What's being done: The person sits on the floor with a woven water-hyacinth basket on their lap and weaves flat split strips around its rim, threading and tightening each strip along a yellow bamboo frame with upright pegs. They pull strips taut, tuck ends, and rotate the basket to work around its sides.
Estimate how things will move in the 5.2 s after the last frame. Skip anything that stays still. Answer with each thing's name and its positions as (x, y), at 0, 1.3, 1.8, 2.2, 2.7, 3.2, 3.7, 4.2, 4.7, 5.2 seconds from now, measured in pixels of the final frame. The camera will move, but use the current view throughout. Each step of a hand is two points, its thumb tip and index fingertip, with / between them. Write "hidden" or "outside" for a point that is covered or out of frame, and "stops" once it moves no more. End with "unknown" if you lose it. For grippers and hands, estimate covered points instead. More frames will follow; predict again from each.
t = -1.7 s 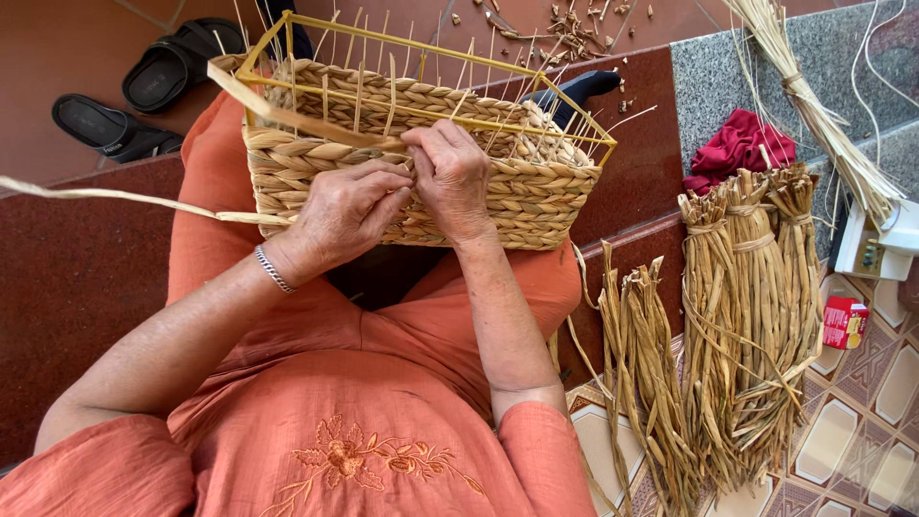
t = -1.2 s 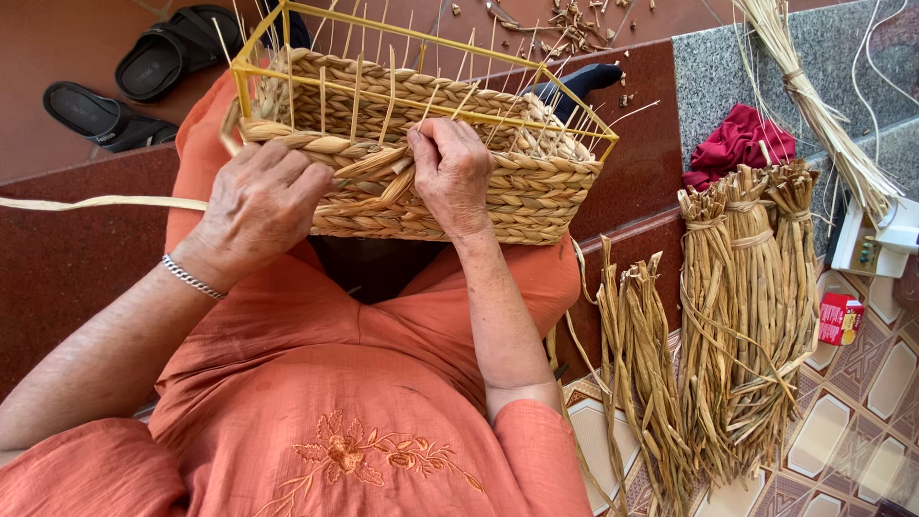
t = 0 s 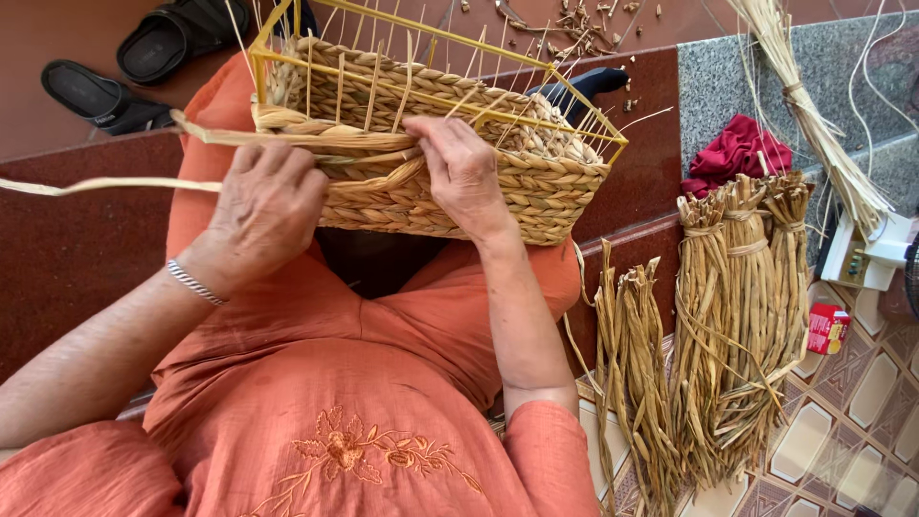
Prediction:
long pale water-hyacinth strip: (129, 184) (335, 63) (353, 83) (54, 168) (232, 127) (207, 129) (170, 125) (103, 115) (169, 117) (138, 155)
short tan water-hyacinth strip: (266, 139) (248, 190) (299, 175) (333, 172) (295, 175) (332, 168) (326, 159) (266, 116) (307, 43) (288, 79)
left hand: (326, 186)/(318, 179) (402, 179)/(399, 177) (321, 37)/(335, 24) (297, 150)/(287, 146) (263, 123)/(222, 92) (340, 170)/(328, 160) (335, 163)/(316, 147) (293, 137)/(300, 135) (392, 95)/(371, 104) (356, 154)/(368, 127)
right hand: (418, 141)/(407, 120) (406, 125)/(400, 112) (392, 133)/(396, 126) (398, 124)/(405, 126) (391, 112)/(411, 97) (373, 124)/(367, 116) (397, 132)/(382, 113) (372, 143)/(374, 122) (395, 129)/(393, 112) (372, 127)/(370, 120)

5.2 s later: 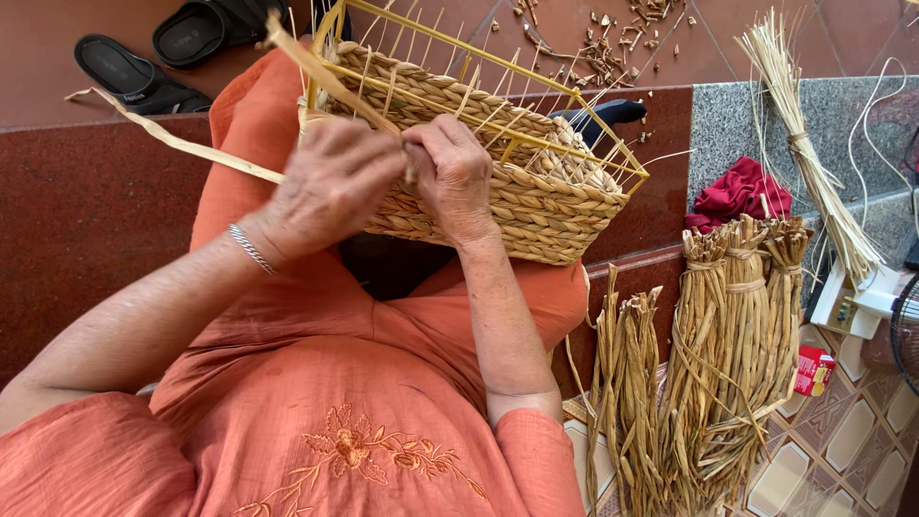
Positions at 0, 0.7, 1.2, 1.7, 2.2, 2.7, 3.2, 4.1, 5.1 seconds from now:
woven water-hyacinth basket with yellow frame: (462, 151) (459, 152) (429, 179) (428, 196) (437, 195) (455, 175) (455, 175) (448, 156) (460, 152)
long pale water-hyacinth strip: (194, 146) (167, 137) (268, 189) (300, 155) (170, 143) (170, 143) (170, 143) (140, 126) (193, 150)
short tan water-hyacinth strip: (330, 83) (339, 134) (293, 128) (293, 128) (293, 128) (293, 128) (293, 128) (334, 129) (262, 101)
flat golden water-hyacinth strip: (565, 380) (565, 380) (565, 380) (541, 374) (547, 310) (424, 226) (356, 204) (297, 129) (225, 109)
left hand: (395, 164)/(412, 141) (347, 143)/(318, 138) unknown
right hand: (411, 139)/(410, 132) (411, 127)/(417, 129) (465, 192)/(476, 178) (554, 344)/(568, 338) (539, 317)/(537, 313) (470, 283)/(467, 275) (437, 256)/(450, 252) (410, 145)/(420, 121) (412, 122)/(428, 104)

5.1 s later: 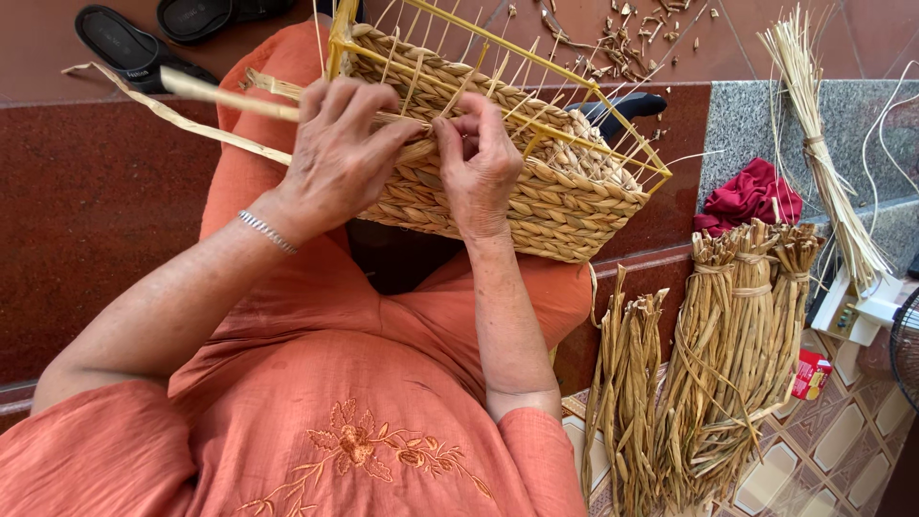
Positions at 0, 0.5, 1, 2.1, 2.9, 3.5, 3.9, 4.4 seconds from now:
long pale water-hyacinth strip: (201, 129) (151, 101) (292, 22) (207, 24) (250, 71) (213, 79) (222, 78) (193, 94)
short tan water-hyacinth strip: (280, 86) (310, 96) (288, 83) (364, 113) (358, 110) hidden hidden hidden
flat golden water-hyacinth strip: (251, 103) (218, 114) (217, 84) (335, 162) (189, 123) (244, 37) (291, 33) (182, 52)
left hand: (410, 138)/(416, 127) (343, 158)/(351, 148) (393, 130)/(403, 113) (349, 101)/(334, 94) (339, 120)/(328, 106) (370, 112)/(384, 94) (380, 64)/(386, 55) (364, 114)/(369, 47)
right hand: (440, 117)/(458, 99) (427, 125)/(415, 103) (432, 126)/(430, 113) (409, 110)/(411, 106) (409, 138)/(388, 96) (411, 112)/(406, 96) (407, 105)/(403, 84) (392, 122)/(387, 110)

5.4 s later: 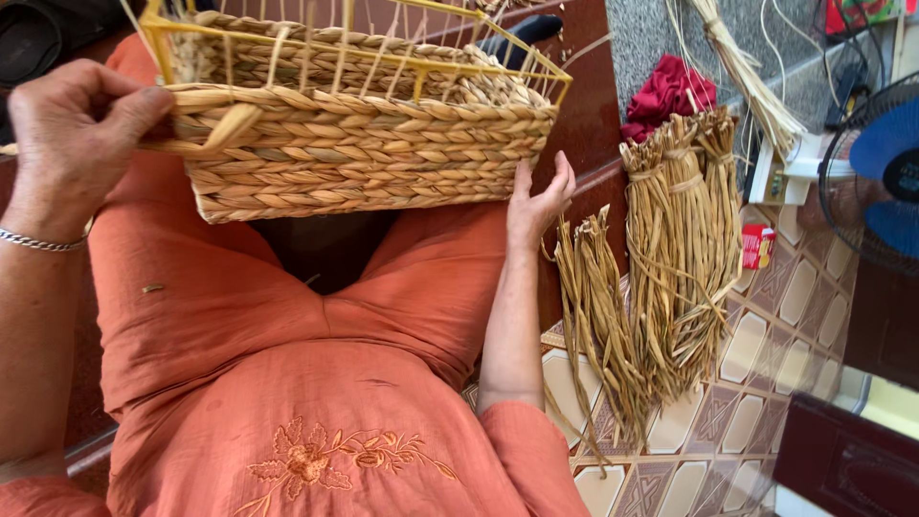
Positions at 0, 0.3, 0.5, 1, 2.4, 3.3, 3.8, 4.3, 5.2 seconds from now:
woven water-hyacinth basket with yellow frame: (366, 115) (369, 118) (378, 131) (379, 123) (346, 75) (338, 71) (344, 72) (335, 72) (345, 72)
long pale water-hyacinth strip: (179, 146) (187, 155) (190, 185) (172, 171) (156, 176) outside outside (86, 43) outside
flat golden water-hyacinth strip: hidden hidden hidden hidden (89, 118) (88, 127) (190, 86) (157, 120) (163, 129)
left hand: (185, 61)/(176, 78) (186, 62)/(184, 79) (205, 81)/(204, 106) (203, 64)/(206, 89) (127, 222)/(107, 239) (183, 104)/(196, 65) (178, 21)/outside (35, 31)/outside outside
right hand: (518, 151)/(558, 139) (530, 120)/(540, 117) (541, 95)/(543, 95) (419, 144)/(441, 103) (224, 87)/(191, 57) (213, 115)/(194, 36) (165, 111)/(194, 54) (211, 54)/(203, 3) (220, 65)/(202, 29)

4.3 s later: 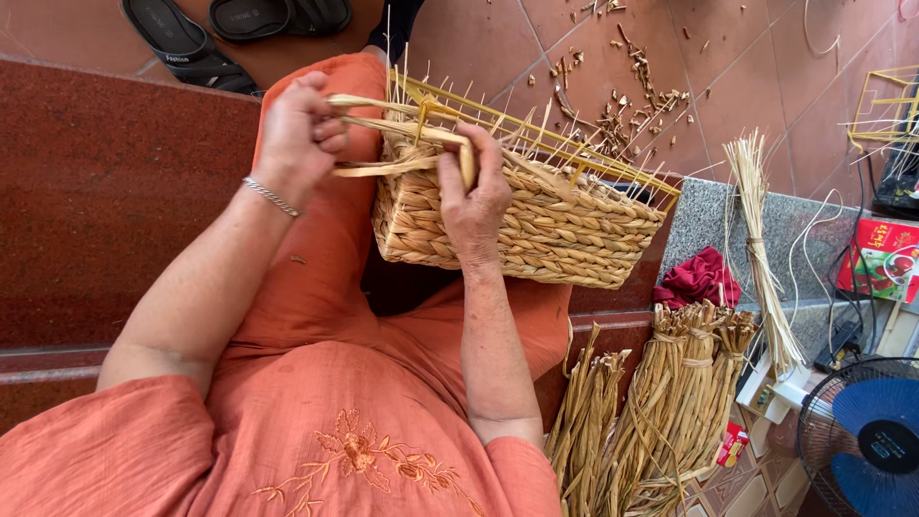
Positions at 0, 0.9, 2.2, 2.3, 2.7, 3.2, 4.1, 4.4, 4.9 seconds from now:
woven water-hyacinth basket with yellow frame: (520, 198) (516, 194) (520, 197) (522, 196) (522, 193) (525, 200) (587, 258) (530, 294) (540, 314)
long pale water-hyacinth strip: (373, 105) (241, 95) (232, 109) (225, 118) (214, 117) (255, 122) (412, 354) (409, 412) (402, 441)
flat golden water-hyacinth strip: (381, 168) (369, 168) (399, 174) (400, 162) (381, 143) (383, 93) (672, 269) (606, 306) (588, 335)
left hand: (349, 85)/(340, 50) outside (395, 191)/(373, 180) (392, 169)/(360, 166) (396, 94)/(382, 58) (520, 398)/(544, 384) (478, 277)/(480, 203) (424, 313)/(415, 252) (521, 379)/(547, 374)
right hand: (445, 147)/(460, 118) (434, 147)/(440, 124) (434, 143)/(432, 132) (432, 142)/(431, 134) (411, 137)/(427, 136) (422, 135)/(437, 134) (679, 328)/(699, 320) (615, 360)/(625, 346) (606, 365)/(613, 360)

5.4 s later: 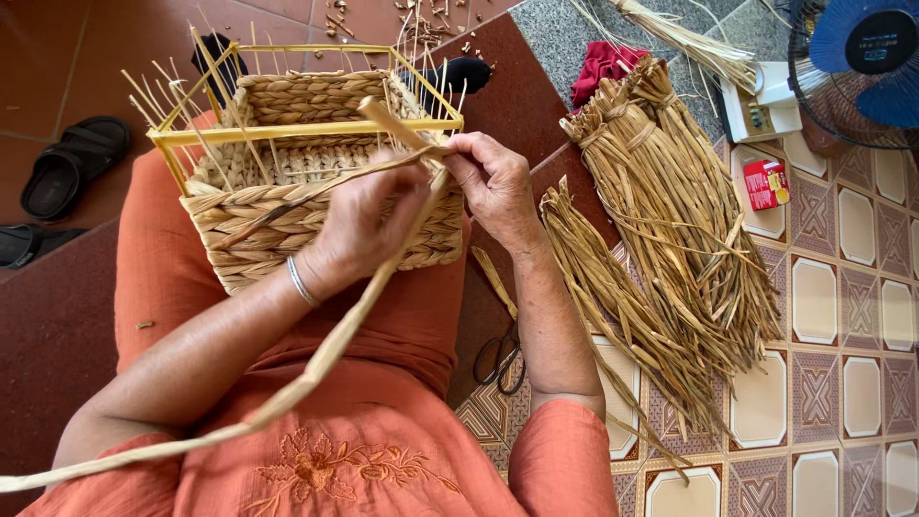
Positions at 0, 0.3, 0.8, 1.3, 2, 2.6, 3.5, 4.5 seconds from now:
long pale water-hyacinth strip: (309, 376) (334, 403) (332, 412) (309, 378) (201, 146) (218, 203) (306, 224) (271, 175)
flat golden water-hyacinth strip: (399, 132) (405, 174) (390, 194) (384, 192) hidden hidden hidden hidden
left hand: (433, 185)/(424, 174) (390, 207)/(395, 159) (346, 228)/(364, 205) (404, 275)/(417, 232) (403, 144)/(394, 133) (360, 210)/(349, 165) (308, 225)/(295, 222) (258, 194)/(242, 187)
right hand: (443, 154)/(438, 145) (427, 167)/(426, 157) (438, 157)/(438, 156) (422, 165)/(413, 146) (434, 165)/(428, 151) (417, 188)/(408, 171) (412, 174)/(421, 166) (405, 168)/(420, 146)

